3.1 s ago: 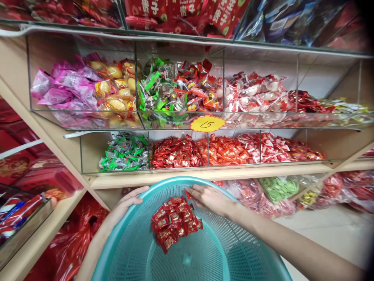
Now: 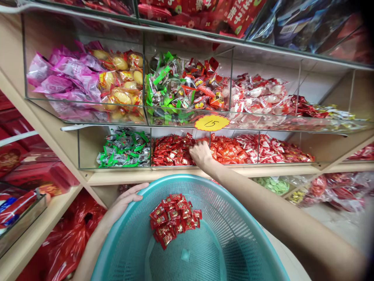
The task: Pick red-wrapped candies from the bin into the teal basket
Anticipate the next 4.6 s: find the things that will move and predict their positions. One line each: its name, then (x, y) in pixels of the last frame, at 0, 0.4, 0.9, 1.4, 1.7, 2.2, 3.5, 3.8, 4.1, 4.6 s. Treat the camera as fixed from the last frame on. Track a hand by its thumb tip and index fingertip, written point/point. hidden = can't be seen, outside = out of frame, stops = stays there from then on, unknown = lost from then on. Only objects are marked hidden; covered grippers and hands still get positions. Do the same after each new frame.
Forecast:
red-wrapped candy: hidden (191, 152) (201, 186) (201, 205) (200, 205) (197, 208) hidden hidden hidden hidden
right hand: (192, 152)/(190, 154) (193, 155)/(189, 150) (204, 185)/(201, 180) (205, 209)/(201, 205) (204, 208)/(202, 206) (201, 210)/(199, 208) (193, 154)/(192, 155) (194, 153)/(192, 154) (194, 158)/(191, 152) (197, 161)/(200, 162)

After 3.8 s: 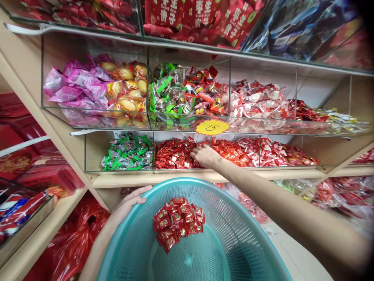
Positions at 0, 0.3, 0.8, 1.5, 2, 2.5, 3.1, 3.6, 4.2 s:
red-wrapped candy: hidden hidden (197, 164) (199, 195) (194, 202) hidden hidden hidden hidden
red-wrapped candy: hidden hidden hidden hidden hidden hidden hidden (185, 162) (203, 211)
right hand: (196, 156)/(194, 156) (196, 161)/(193, 155) (199, 163)/(201, 164) (203, 198)/(203, 198) (200, 207)/(200, 204) (190, 186)/(192, 189) (175, 168)/(182, 162) (186, 167)/(190, 170) (206, 214)/(210, 216)

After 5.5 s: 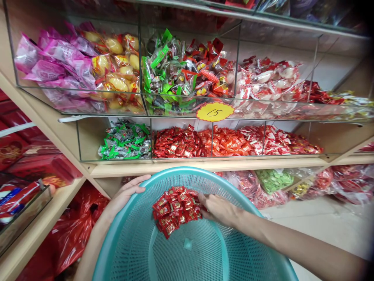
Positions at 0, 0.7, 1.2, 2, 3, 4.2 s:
red-wrapped candy: hidden hidden hidden (189, 143) (193, 196) hidden
right hand: (201, 209)/(198, 201) (194, 162)/(197, 166) (187, 157)/(186, 152) (186, 150)/(188, 149) (194, 201)/(194, 201) (196, 192)/(199, 192)

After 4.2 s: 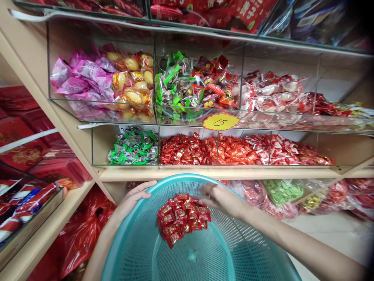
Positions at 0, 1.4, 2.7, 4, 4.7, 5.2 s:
right hand: (202, 199)/(205, 200) (192, 155)/(192, 152) (199, 205)/(200, 203) (201, 205)/(200, 200) (200, 202)/(199, 194) (207, 203)/(202, 200)

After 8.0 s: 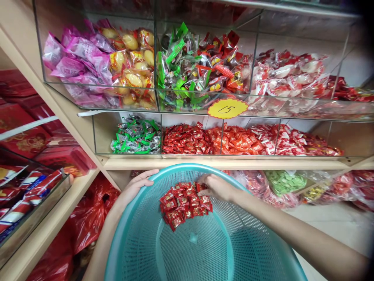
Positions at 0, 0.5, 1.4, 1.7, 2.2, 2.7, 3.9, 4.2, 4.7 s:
red-wrapped candy: hidden hidden (184, 147) (196, 149) (201, 176) (201, 177) hidden hidden hidden
red-wrapped candy: hidden hidden hidden hidden hidden hidden hidden (200, 143) (198, 161)

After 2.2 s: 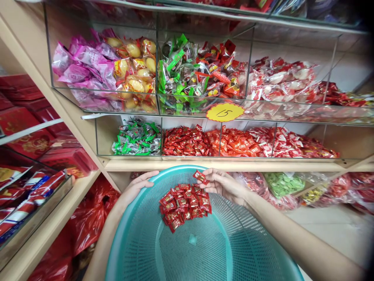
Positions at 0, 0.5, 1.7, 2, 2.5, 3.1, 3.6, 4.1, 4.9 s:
red-wrapped candy: hidden hidden hidden (199, 145) (197, 163) (193, 178) (201, 189) (199, 189) (193, 184)
right hand: (205, 176)/(204, 174) (203, 175)/(199, 176) (203, 148)/(196, 150) (203, 148)/(202, 152) (202, 161)/(203, 158) (196, 178)/(197, 175) (202, 189)/(205, 186) (199, 188)/(203, 187) (196, 185)/(199, 184)

